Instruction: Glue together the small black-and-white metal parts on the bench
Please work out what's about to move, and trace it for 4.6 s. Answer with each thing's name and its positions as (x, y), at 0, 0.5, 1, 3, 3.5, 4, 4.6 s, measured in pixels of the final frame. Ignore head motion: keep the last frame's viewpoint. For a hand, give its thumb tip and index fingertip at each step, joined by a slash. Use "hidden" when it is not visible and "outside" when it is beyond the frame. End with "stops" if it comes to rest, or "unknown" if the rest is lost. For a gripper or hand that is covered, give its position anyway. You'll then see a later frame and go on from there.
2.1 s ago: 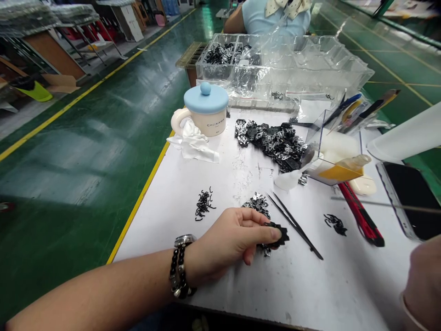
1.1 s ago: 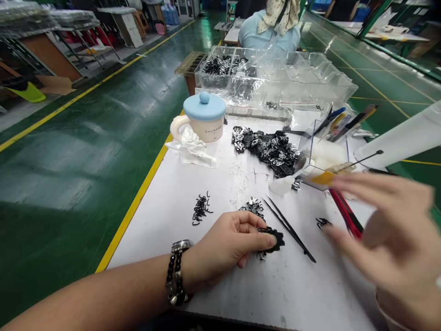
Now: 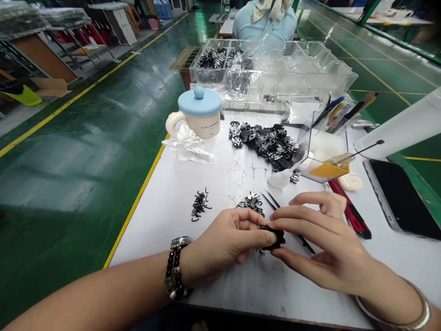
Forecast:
small cream oval case: (351, 181) (351, 181) (351, 181) (351, 181) (373, 172) (378, 167) (384, 162)
left hand: (287, 236)/(270, 230) (283, 239)/(268, 230) (282, 243)/(267, 230) (276, 244)/(268, 231) stops

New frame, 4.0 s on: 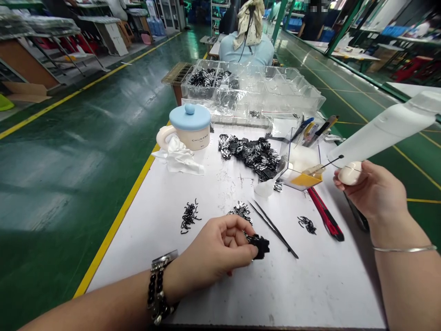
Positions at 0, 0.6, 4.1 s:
small cream oval case: (341, 178) (345, 173) (328, 183)

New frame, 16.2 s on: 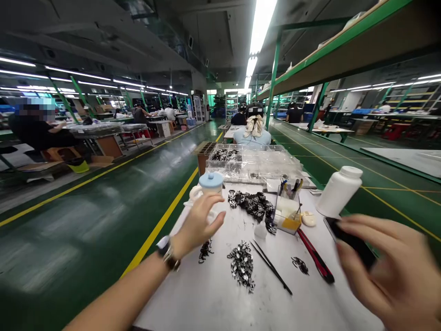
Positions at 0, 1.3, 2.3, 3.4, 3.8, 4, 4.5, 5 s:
black-and-white metal ornament: hidden (243, 221) (256, 252) (258, 254) (258, 254) (258, 254) (247, 237) (242, 230)
small white glue bottle: (260, 231) (261, 229) hidden hidden hidden hidden (271, 224) (263, 225)
left hand: (223, 210)/(223, 200) (246, 226)/(242, 216) (258, 261)/(257, 248) (260, 262)/(258, 250) (259, 263)/(258, 250) (259, 263)/(257, 250) (250, 244)/(248, 233) (245, 236)/(240, 226)
right hand: (336, 249)/(335, 227) (258, 233)/(264, 227) unknown

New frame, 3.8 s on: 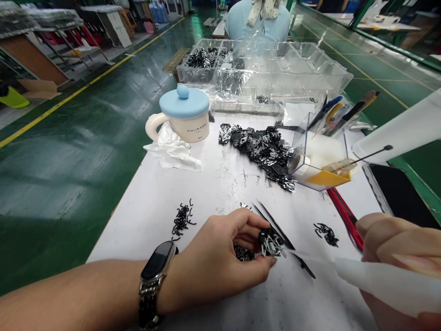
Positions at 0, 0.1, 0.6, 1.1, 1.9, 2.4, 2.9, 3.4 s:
black-and-white metal ornament: (271, 243) (272, 242) (252, 212) (241, 200) (256, 229) (265, 248) (269, 256) (269, 250)
small white glue bottle: hidden hidden (301, 187) (283, 186) stops
tiny metal piece: hidden hidden hidden hidden (283, 250) (291, 228) (290, 218) (297, 260)
left hand: (276, 263)/(270, 233) (275, 263)/(269, 233) (258, 227)/(252, 203) (247, 212)/(238, 191) (262, 253)/(256, 218) (277, 289)/(267, 236) (273, 290)/(273, 245) (266, 271)/(274, 239)

